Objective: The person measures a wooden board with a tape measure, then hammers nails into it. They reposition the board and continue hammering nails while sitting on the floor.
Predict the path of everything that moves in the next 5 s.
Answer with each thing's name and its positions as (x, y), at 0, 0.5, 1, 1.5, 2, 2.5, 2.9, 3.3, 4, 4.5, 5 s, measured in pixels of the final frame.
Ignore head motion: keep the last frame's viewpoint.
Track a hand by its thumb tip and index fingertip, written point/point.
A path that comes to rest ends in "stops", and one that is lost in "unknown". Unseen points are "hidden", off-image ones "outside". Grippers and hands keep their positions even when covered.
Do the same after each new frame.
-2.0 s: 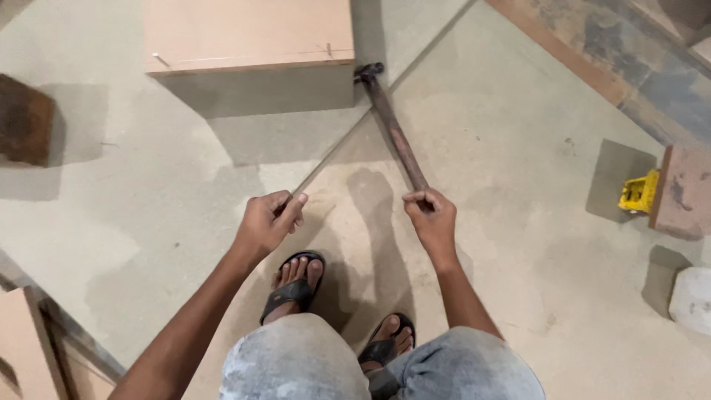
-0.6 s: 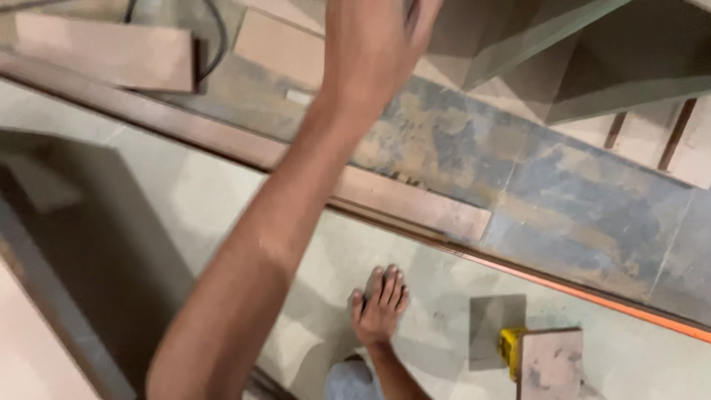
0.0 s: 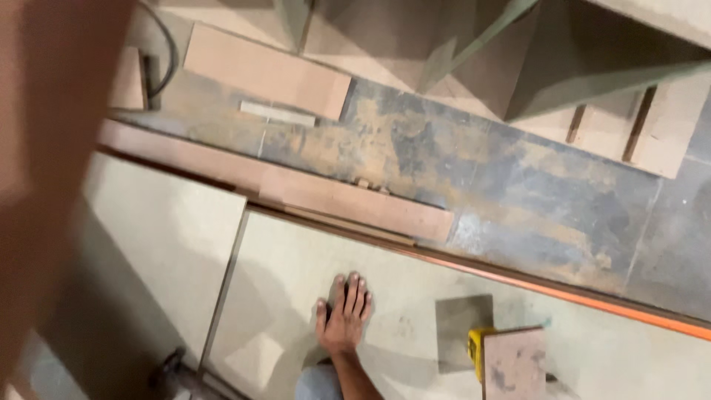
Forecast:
left hand: (320, 37)/(308, 15) outside outside outside outside outside outside outside outside outside outside
right hand: (322, 302)/(343, 277) (369, 286)/(389, 263) outside outside outside outside outside outside outside outside outside

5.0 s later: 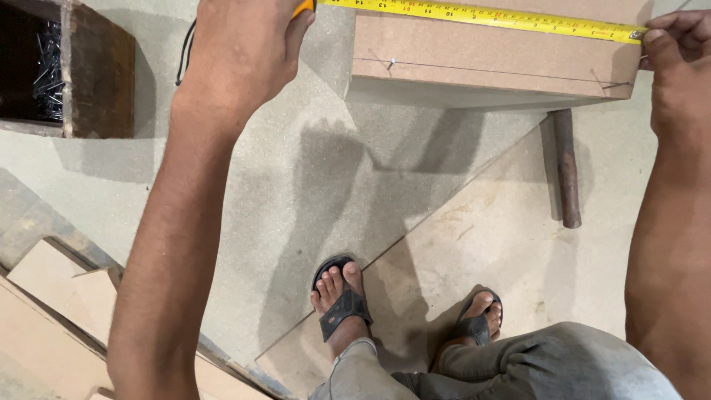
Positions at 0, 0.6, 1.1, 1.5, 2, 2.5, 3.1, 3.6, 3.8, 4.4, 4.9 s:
ball-peen hammer with wooden handle: (564, 150) (564, 150) (564, 150) (564, 150) (564, 150) (609, 200) (596, 201) (642, 194) (701, 237) outside outside
yellow and black tape measure: (300, 8) (307, 4) (317, 60) (296, 221) (304, 218) stops
left hand: (302, 15)/(297, 5) (309, 15)/(309, 2) (314, 87)/(316, 25) (306, 215)/(278, 178) (360, 144)/(336, 91) (403, 91)/(409, 59) (381, 133)/(415, 29) (597, 140)/(626, 54) (603, 127)/(628, 49) (585, 128)/(625, 52) (568, 136)/(612, 51)
right hand: (656, 39)/(658, 31) (653, 44)/(657, 38) outside (693, 176)/outside (582, 200)/(613, 183) (562, 193)/(597, 175) (547, 193)/(573, 178) (578, 192)/(585, 186) (608, 223)/(609, 216) outside outside

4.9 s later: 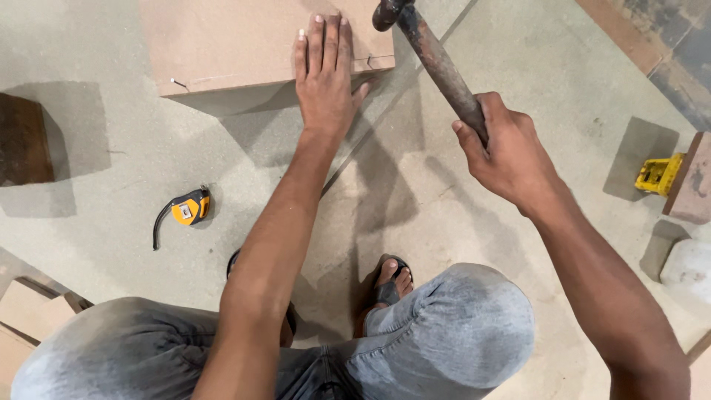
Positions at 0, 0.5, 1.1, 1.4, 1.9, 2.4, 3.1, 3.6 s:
ball-peen hammer with wooden handle: (458, 94) (452, 92) (529, 38) (443, 89) (469, 69) (600, 98) (535, 82) (422, 114)
right hand: (458, 125)/(473, 113) (456, 124)/(472, 109) (479, 124)/(501, 102) (453, 131)/(471, 114) (476, 135)/(496, 122) (473, 143)/(479, 146) (465, 153)/(481, 134) (426, 152)/(439, 133)

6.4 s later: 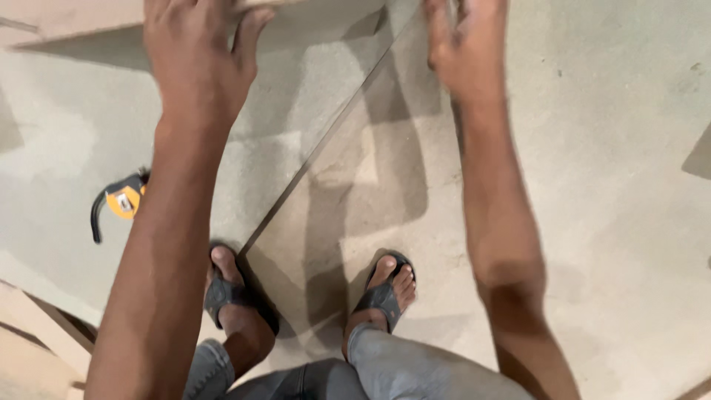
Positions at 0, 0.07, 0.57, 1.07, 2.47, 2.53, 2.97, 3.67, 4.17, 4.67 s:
ball-peen hammer with wooden handle: (457, 117) (457, 117) (457, 117) (457, 117) (457, 117) (457, 117) (457, 117) (457, 117) (570, 39) (333, 85)
wooden board box assembly: (133, 22) (177, 18) (252, 32) (239, 44) outside stops
left hand: (259, 16)/outside (255, 27)/outside (234, 83)/outside (231, 78)/outside (361, 155)/(377, 137) (361, 154)/(377, 137) (358, 162)/(367, 153) (141, 69)/(142, 66) (190, 41)/outside (180, 26)/outside
right hand: outside (413, 12)/outside (364, 87)/(369, 45) (395, 44)/(359, 14) (277, 241)/(179, 224) (289, 242)/(194, 223) (316, 231)/(226, 225) (549, 8)/outside (580, 30)/(594, 25) (437, 54)/(459, 22)

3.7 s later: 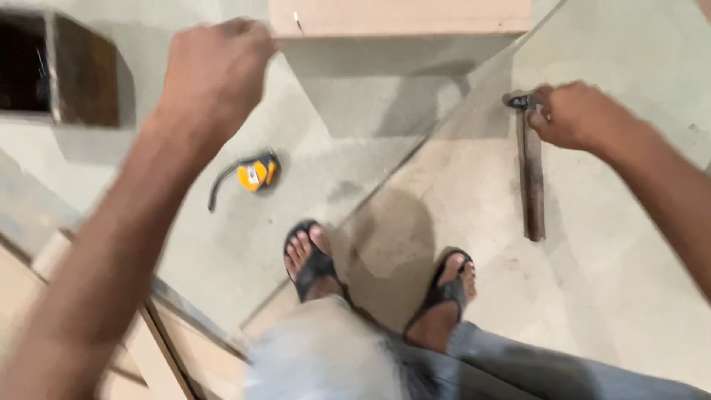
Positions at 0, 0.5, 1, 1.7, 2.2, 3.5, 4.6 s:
ball-peen hammer with wooden handle: (532, 164) (548, 146) (482, 81) (371, 40) outside (371, 70) (363, 67)
left hand: (262, 56)/(261, 55) (290, 57)/outside (292, 42)/outside (276, 26)/outside (278, 31)/outside (279, 29)/outside (271, 27)/outside
right hand: (536, 117)/(541, 100) (542, 146)/(550, 145) (486, 109)/(506, 91) (404, 98)/(425, 73) (434, 100)/(450, 86) (395, 112)/(412, 91) (376, 116)/(392, 98)

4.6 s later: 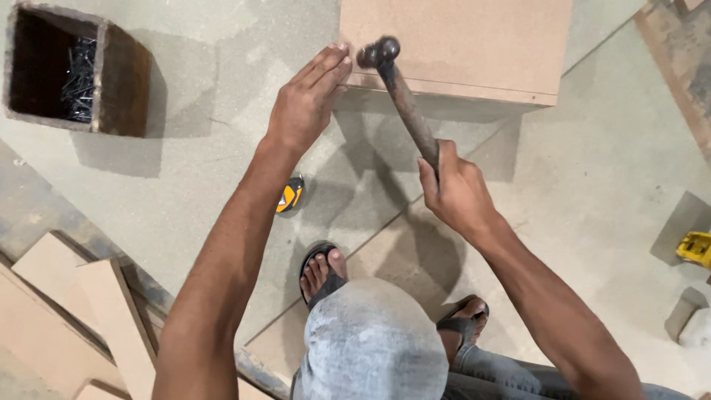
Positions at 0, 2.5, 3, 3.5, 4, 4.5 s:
ball-peen hammer with wooden handle: (416, 124) (537, 217) stops
wooden board box assembly: (453, 50) (435, 111) (435, 118) (446, 123) (470, 124) (449, 80)
right hand: (422, 164)/(436, 152) (507, 159)/(543, 148) (504, 150)/(533, 130) (499, 146)/(530, 126) (506, 142)/(523, 130) (509, 142)/(533, 124)

